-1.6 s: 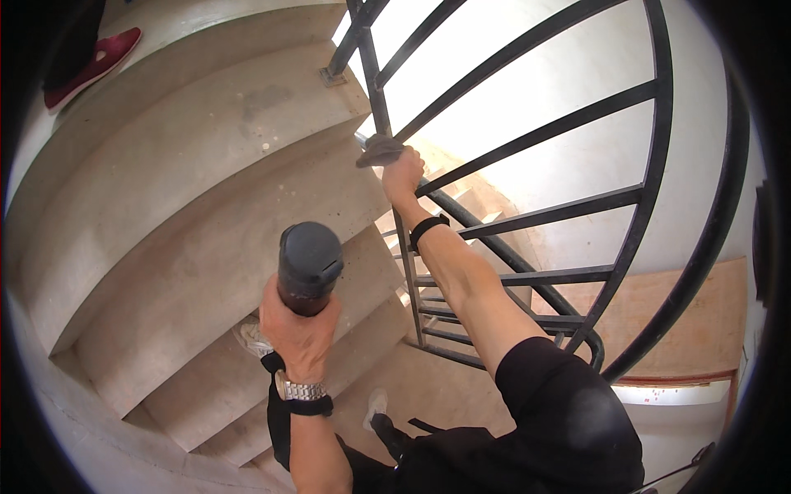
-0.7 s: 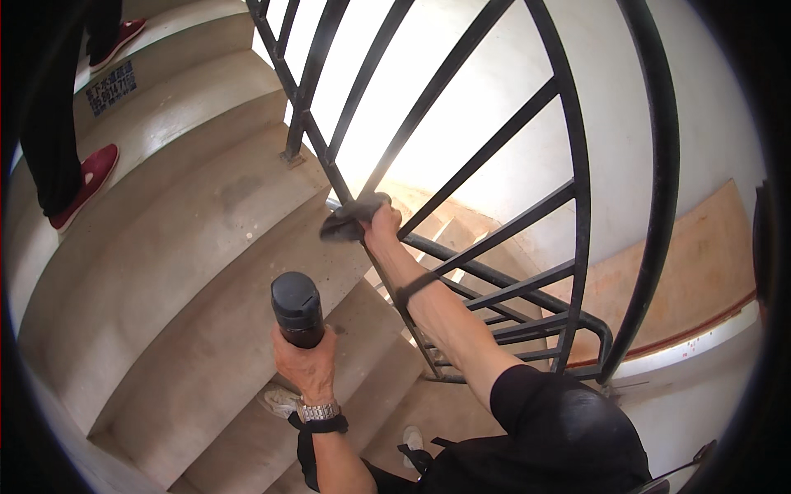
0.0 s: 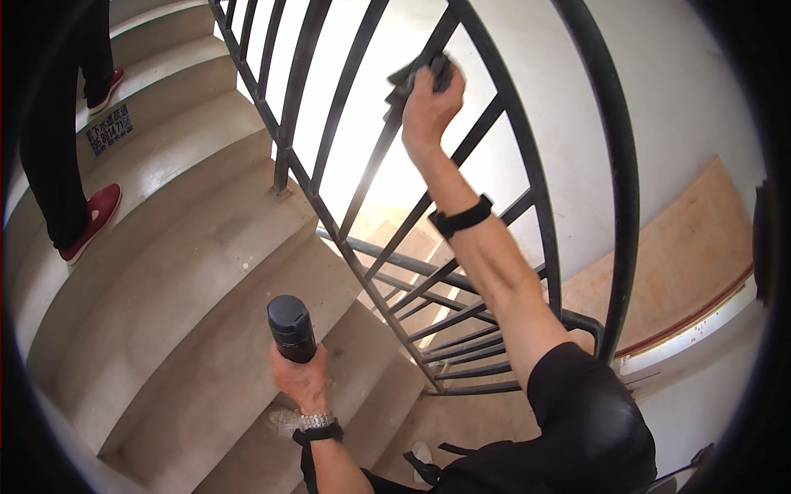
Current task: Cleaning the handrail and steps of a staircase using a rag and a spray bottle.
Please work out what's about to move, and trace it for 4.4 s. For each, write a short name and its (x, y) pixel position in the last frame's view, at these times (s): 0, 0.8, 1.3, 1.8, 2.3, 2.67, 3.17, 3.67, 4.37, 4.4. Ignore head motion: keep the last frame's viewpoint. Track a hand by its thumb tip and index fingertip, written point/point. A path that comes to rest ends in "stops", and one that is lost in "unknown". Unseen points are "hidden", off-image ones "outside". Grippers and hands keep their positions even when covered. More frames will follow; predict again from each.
black bottle with gray lid: (292, 329) (302, 325) (311, 331) (303, 330) (290, 295) (300, 294) (344, 328) (337, 329) (303, 326) (300, 323)
dark gray rag: (413, 80) (452, 40) (478, 123) (485, 148) (397, 1) (396, 1) (443, 173) (536, 325) (329, 220) (323, 213)
left hand: (313, 346)/(283, 338) (322, 344)/(292, 336) (327, 352)/(297, 343) (323, 353)/(293, 344) (303, 319)/(276, 306) (315, 319)/(289, 304) (361, 346)/(333, 333) (354, 347)/(325, 340) (321, 344)/(289, 336) (321, 342)/(287, 335)
right hand: (423, 72)/(441, 65) (420, 4)/outside (488, 140)/(506, 94) (490, 119)/(507, 96) outside outside (514, 166)/(518, 163) (559, 325)/(562, 307) (343, 219)/(350, 201) (334, 213)/(338, 198)

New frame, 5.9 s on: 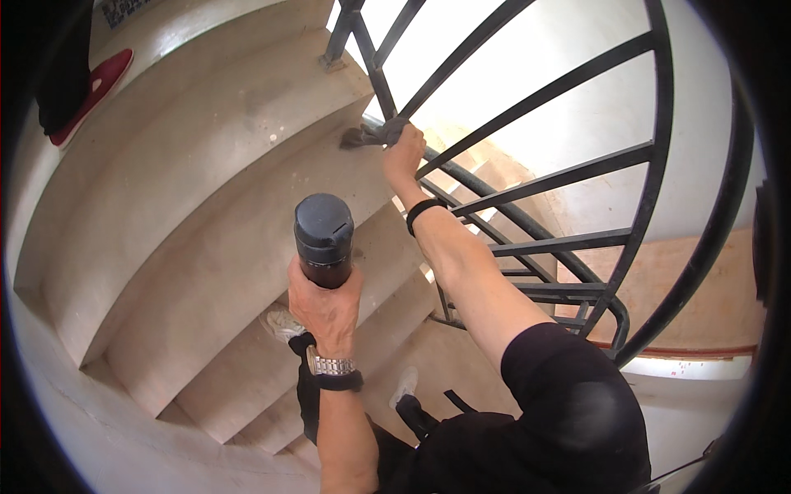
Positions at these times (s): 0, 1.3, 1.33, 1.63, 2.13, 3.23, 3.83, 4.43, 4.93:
black bottle with gray lid: (324, 241) (333, 263) (331, 266) (326, 256) (327, 245) (336, 253) (342, 264) (346, 281) (317, 268)
dark gray rag: (376, 133) (385, 191) (384, 192) (377, 206) (385, 175) (388, 176) (422, 232) (401, 188) (422, 275)
left hand: (348, 268)/(307, 253) (356, 290)/(316, 275) (357, 291)/(316, 276) (352, 282)/(313, 269) (358, 273)/(316, 258) (358, 285)/(319, 267) (364, 292)/(325, 277) (366, 305)/(329, 286) (349, 296)/(311, 280)
right hand: (397, 140)/(401, 129) (402, 176)/(405, 167) (403, 178)/(405, 169) (391, 215)/(391, 203) (408, 185)/(433, 177) (397, 181)/(397, 171) (413, 247)/(413, 236) (410, 197)/(420, 184) (418, 246)/(420, 234)

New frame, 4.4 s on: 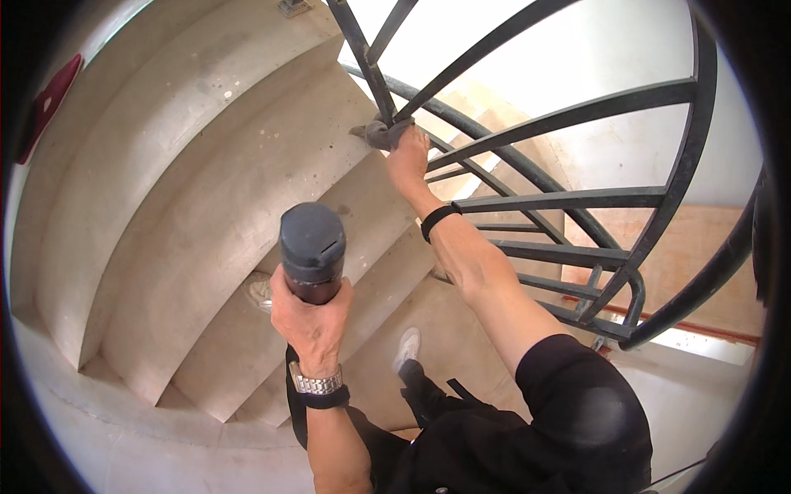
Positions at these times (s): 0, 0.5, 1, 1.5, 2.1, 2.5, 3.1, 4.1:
black bottle with gray lid: (313, 253) (274, 242) (298, 245) (282, 226) (289, 223) (298, 234) (317, 209) (326, 226)
dark gray rag: (383, 133) (414, 232) (392, 148) (381, 197) (364, 176) (408, 179) (519, 149) (476, 151)
left hand: (338, 280)/(293, 260) (315, 272)/(270, 257) (331, 274)/(288, 258) (323, 253)/(279, 242) (326, 252)/(278, 239) (335, 264)/(291, 248) (344, 249)/(299, 228) (352, 261)/(310, 241)
right hand: (395, 144)/(405, 128) (407, 199)/(409, 185) (397, 167)/(401, 160) (396, 177)/(405, 159) (379, 198)/(387, 182) (398, 177)/(426, 170) (560, 129)/(571, 104) (469, 138)/(483, 132)

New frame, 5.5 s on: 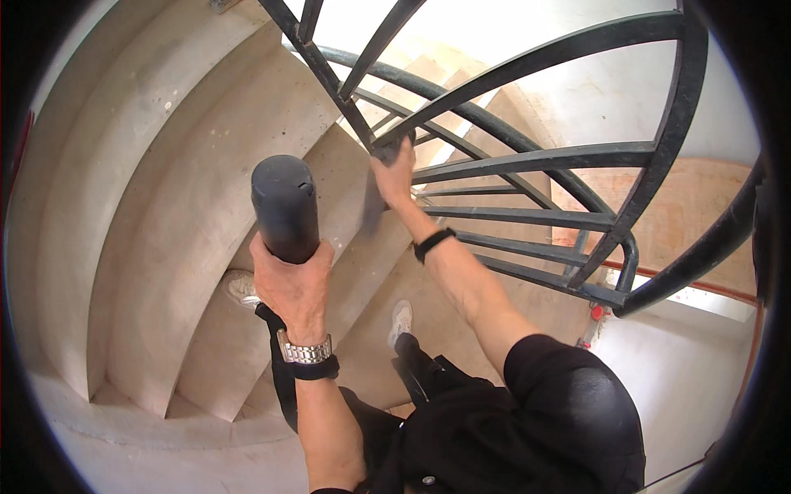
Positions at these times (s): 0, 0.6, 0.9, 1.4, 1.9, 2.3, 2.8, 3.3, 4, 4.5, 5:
black bottle with gray lid: (287, 209) (296, 208) (303, 202) (300, 213) (290, 210) (289, 207) (291, 184) (304, 211) (310, 221) (314, 212) (310, 213)
dark gray rag: (377, 189) (375, 183) (369, 176) (360, 192) (354, 185) (365, 138) (376, 221) (377, 202) (391, 237) (399, 223) (393, 203)
left hand: (320, 244)/(272, 228) (327, 241)/(282, 226) (333, 238)/(286, 221) (332, 249)/(285, 232) (321, 246)/(272, 229) (321, 246)/(274, 230) (327, 227)/(283, 215) (334, 248)/(291, 229) (338, 256)/(298, 237) (345, 248)/(303, 228) (342, 248)/(297, 226)
right hand: (380, 157)/(408, 136) (388, 197)/(394, 172) (378, 144)/(390, 133) (374, 181)/(386, 165) (364, 163)/(375, 145) (374, 144)/(392, 128) (387, 201)/(391, 191) (391, 221)/(397, 205) (400, 239)/(404, 221) (404, 220)/(413, 206) (403, 219)/(412, 205)

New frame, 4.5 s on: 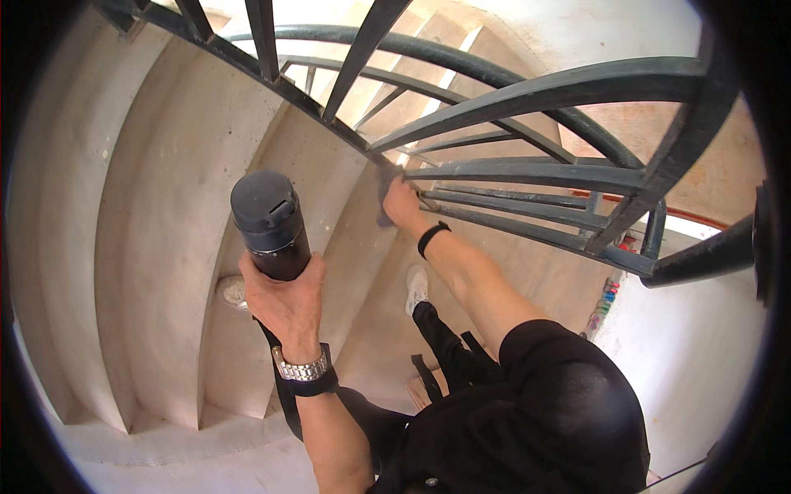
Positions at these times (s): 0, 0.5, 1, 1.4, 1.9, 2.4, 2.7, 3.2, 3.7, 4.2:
black bottle with gray lid: (271, 225) (266, 228) (283, 223) (283, 218) (257, 222) (225, 221) (218, 220) (254, 222) (254, 246) (293, 252)
dark gray rag: (387, 194) (377, 174) (379, 195) (373, 166) (363, 143) (578, 117) (507, 96) (348, 171) (367, 249) (394, 176)
left hand: (312, 255)/(265, 243) (308, 257)/(258, 245) (314, 255)/(265, 240) (313, 254)/(264, 238) (296, 256)/(247, 243) (272, 253)/(231, 247) (264, 253)/(223, 249) (285, 258)/(244, 253) (291, 276)/(247, 270) (327, 277)/(289, 269)
right hand: (391, 190)/(399, 173) (390, 189)/(398, 172) (392, 197)/(398, 181) (374, 173)/(380, 157) (403, 146)/(397, 140) (641, 155)/(635, 106) (548, 84)/(576, 37) (357, 156)/(367, 153) (381, 238)/(386, 221) (392, 191)/(398, 177)

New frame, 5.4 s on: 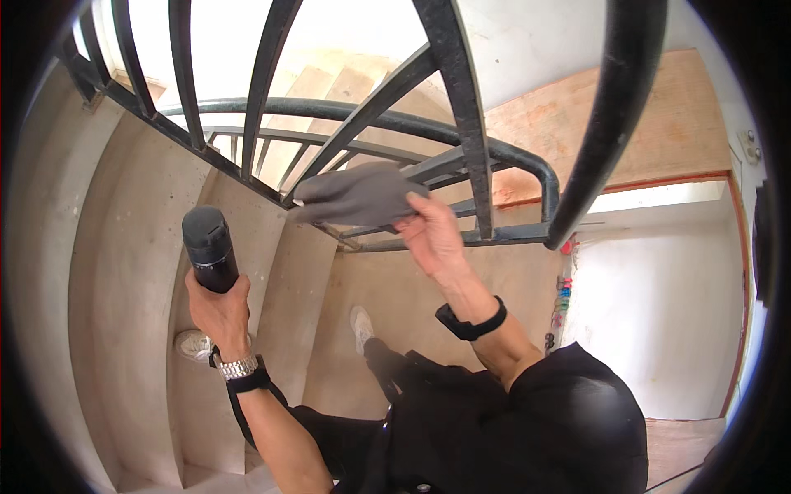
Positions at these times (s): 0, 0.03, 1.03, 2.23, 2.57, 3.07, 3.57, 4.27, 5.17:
black bottle with gray lid: (210, 248) (209, 248) (208, 247) (219, 231) (224, 239) (252, 273) (215, 284) (232, 287) (236, 294)
dark gray rag: (360, 195) (364, 191) (323, 205) (433, 218) (340, 221) (302, 226) (329, 256) (339, 261) (324, 231)
left hand: (237, 277)/(203, 262) (236, 277)/(202, 262) (235, 276)/(200, 263) (236, 268)/(203, 254) (241, 274)/(211, 264) (260, 300)/(234, 291) (247, 300)/(213, 292) (260, 300)/(227, 289) (261, 307)/(228, 293)
right hand: (410, 194)/(397, 183) (422, 193)/(408, 181) (337, 201)/(332, 194) (439, 200)/(437, 156) (362, 218)/(350, 195) (311, 218)/(315, 216) (339, 238)/(340, 229) (342, 257)/(337, 250) (326, 245)/(332, 233)

